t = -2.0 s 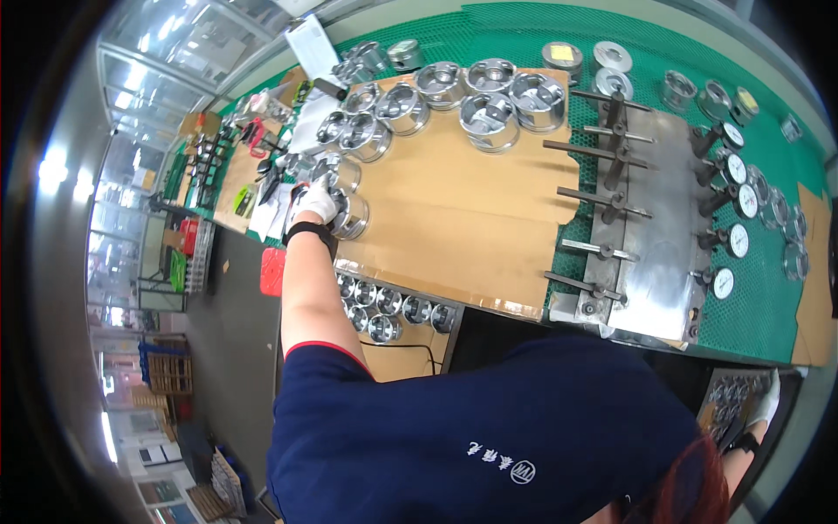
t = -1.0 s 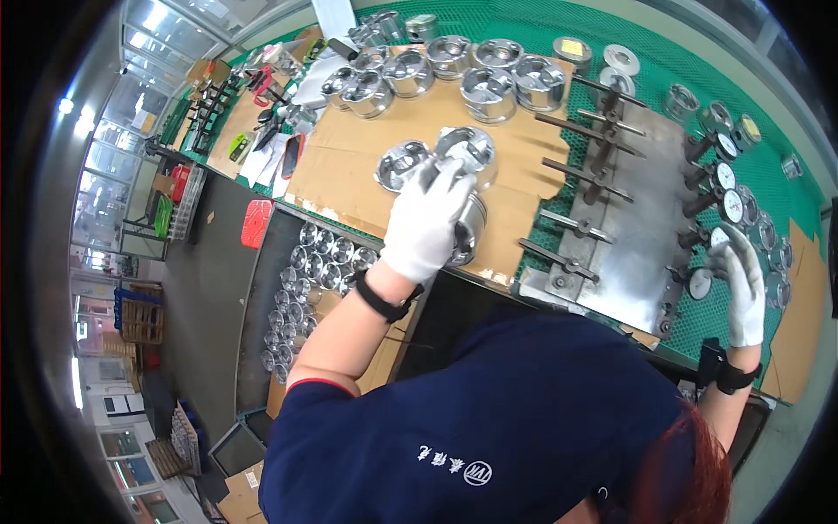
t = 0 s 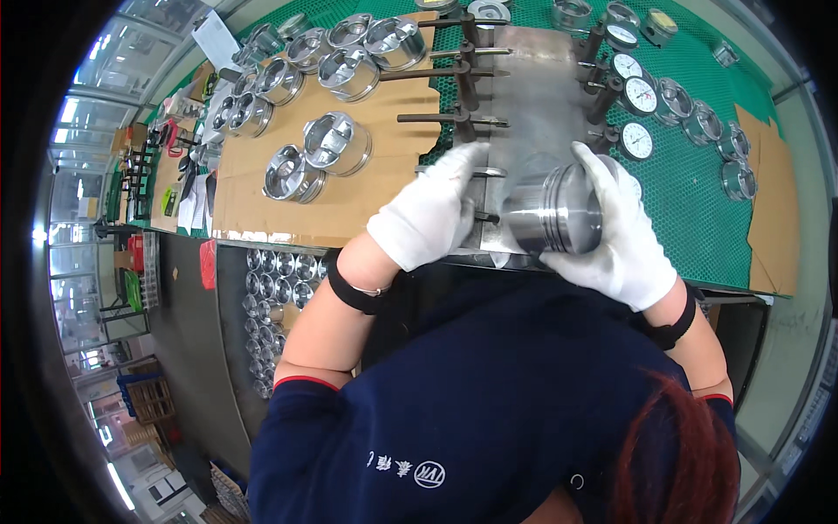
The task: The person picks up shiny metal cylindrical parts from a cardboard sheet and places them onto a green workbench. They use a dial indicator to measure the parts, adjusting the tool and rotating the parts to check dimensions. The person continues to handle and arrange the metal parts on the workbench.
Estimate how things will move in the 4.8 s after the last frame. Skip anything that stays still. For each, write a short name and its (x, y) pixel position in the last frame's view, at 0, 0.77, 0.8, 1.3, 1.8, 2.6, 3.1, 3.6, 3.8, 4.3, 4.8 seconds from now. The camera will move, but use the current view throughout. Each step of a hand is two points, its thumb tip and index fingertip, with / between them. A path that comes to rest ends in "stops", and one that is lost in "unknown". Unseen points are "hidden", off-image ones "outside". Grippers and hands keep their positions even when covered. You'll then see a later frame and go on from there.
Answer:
shiny metal piston: (553, 210) (553, 175) (552, 173) (551, 170) (558, 204) (712, 172) (717, 169) stops
shiny metal piston: (292, 174) (292, 174) (292, 174) (292, 174) (292, 174) (281, 177) (303, 189) (446, 192) (531, 199) (546, 193) (550, 171)
left hand: (471, 210)/(492, 145) (541, 215)/(543, 171) (541, 213)/(543, 169) (544, 209)/(543, 167) (552, 213)/(547, 167) (316, 181)/(293, 160) (315, 173)/(303, 177) (408, 163)/(441, 169) (487, 219)/(495, 199) (529, 238)/(532, 189) (533, 213)/(535, 177)
right hand: (557, 256)/(578, 147) (561, 249)/(568, 208) (560, 248)/(570, 207) (559, 244)/(575, 201) (566, 242)/(595, 183) (718, 174)/(710, 177) (726, 176)/(725, 169) (561, 249)/(568, 153) (533, 256)/(576, 137) (555, 236)/(581, 160) (564, 246)/(572, 205)

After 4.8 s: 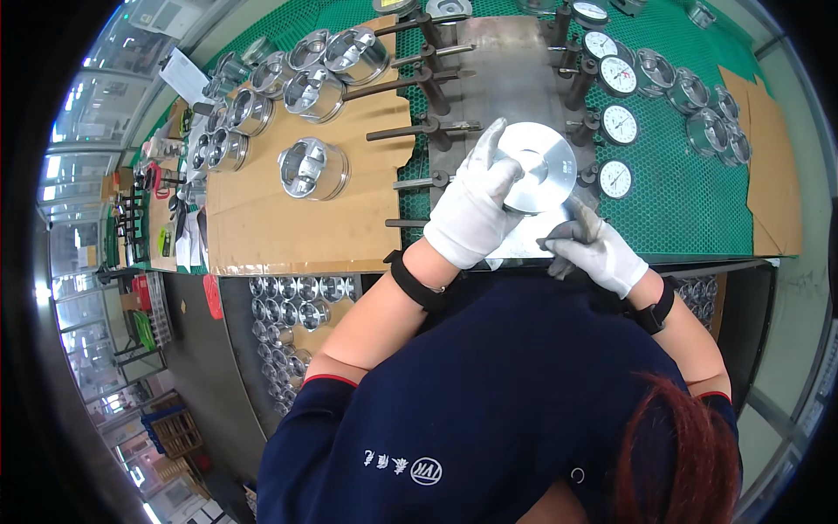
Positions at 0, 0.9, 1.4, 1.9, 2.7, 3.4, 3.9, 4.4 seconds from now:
shiny metal piston: (532, 169) (669, 203) (671, 123) (679, 118) stops
shiny metal piston: (313, 169) (313, 169) (310, 168) (347, 196) (534, 192) (533, 167) (533, 166) (632, 240)
left hand: (520, 214)/(516, 178) (549, 201)/(539, 109) (334, 176)/(315, 159) (315, 174)/(331, 178) (519, 235)/(516, 186) (528, 206)/(525, 164) (529, 207)/(525, 163) (609, 278)/(598, 182)
right hand: (555, 244)/(561, 198) (691, 187)/(659, 166) (676, 124)/(668, 130) (682, 151)/(677, 126) (546, 236)/(563, 158) (551, 242)/(563, 186) (550, 241)/(565, 187) (657, 192)/(618, 170)

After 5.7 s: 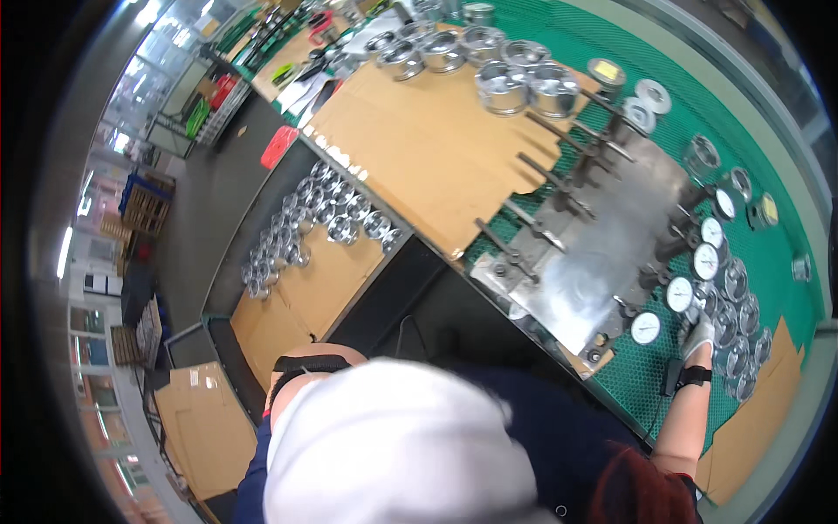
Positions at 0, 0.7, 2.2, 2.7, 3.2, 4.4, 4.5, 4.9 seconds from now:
bunch of three metal pistons: hidden (238, 264) (278, 260) (279, 262) (281, 282) (285, 153) (293, 143) (335, 109)
bunch of three metal pistons: hidden (286, 248) (332, 223) (333, 233) (315, 241) (384, 107) stops
left hand: outside (286, 329)/(287, 322) (293, 263)/(288, 252) (297, 266)/(290, 261) (293, 286)/(290, 280) (290, 161)/(295, 148) (300, 147)/(305, 135) (340, 112)/(343, 97)
right hand: (697, 296)/(689, 304) (471, 272)/(478, 240) (349, 237)/(339, 226) (346, 239)/(339, 241) (328, 248)/(322, 247) (391, 111)/(393, 100) stops

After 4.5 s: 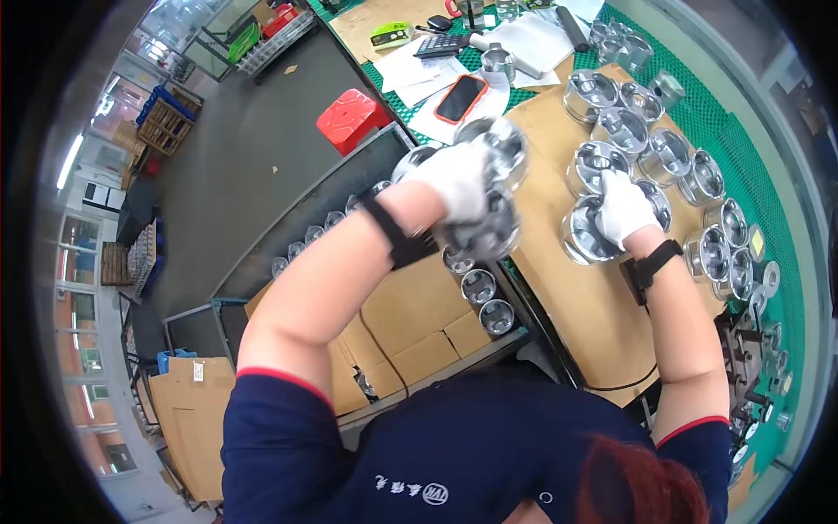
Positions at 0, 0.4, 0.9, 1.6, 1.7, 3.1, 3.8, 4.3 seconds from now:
bunch of three metal pistons: (469, 183) (532, 152) (530, 141) stops
bunch of three metal pistons: (610, 203) (611, 202) (612, 183) hidden hidden hidden hidden (604, 198)
bunch of three metal pistons: (292, 280) (292, 280) (292, 280) (292, 280) (292, 280) (302, 283) (286, 364) (320, 385)
bunch of three metal pistons: (364, 220) (364, 220) (364, 220) (364, 220) (364, 220) (374, 229) (375, 309) (575, 375)
left hand: (480, 198)/(482, 173) (536, 158)/(541, 132) (347, 343)/(341, 325) (302, 336)/(299, 328) (302, 333)/(299, 326) (310, 283)/(292, 277) (292, 358)/(288, 351) (323, 391)/(311, 373)
right hand: (607, 202)/(606, 181) (600, 207)/(605, 182) (632, 202)/(628, 163) (351, 238)/(364, 219) (351, 236)/(366, 216) (367, 231)/(384, 209) (380, 321)/(389, 294) (568, 383)/(605, 347)

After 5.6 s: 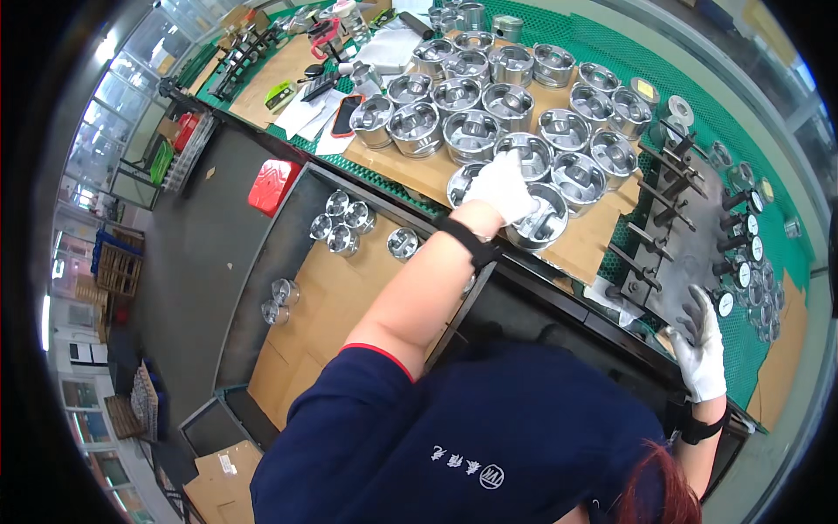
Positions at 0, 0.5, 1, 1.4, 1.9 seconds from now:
shiny metal piston: (537, 216) (533, 320) (711, 304) (702, 301) (688, 281)
left hand: (537, 193)/(514, 159) (551, 289)/(541, 254) (701, 317)/(710, 278) (677, 316)/(712, 276) (675, 305)/(692, 275)
right hand: (674, 333)/(695, 286) (677, 331)/(672, 299) (699, 334)/(715, 273) (684, 317)/(720, 268) (674, 330)/(687, 302)

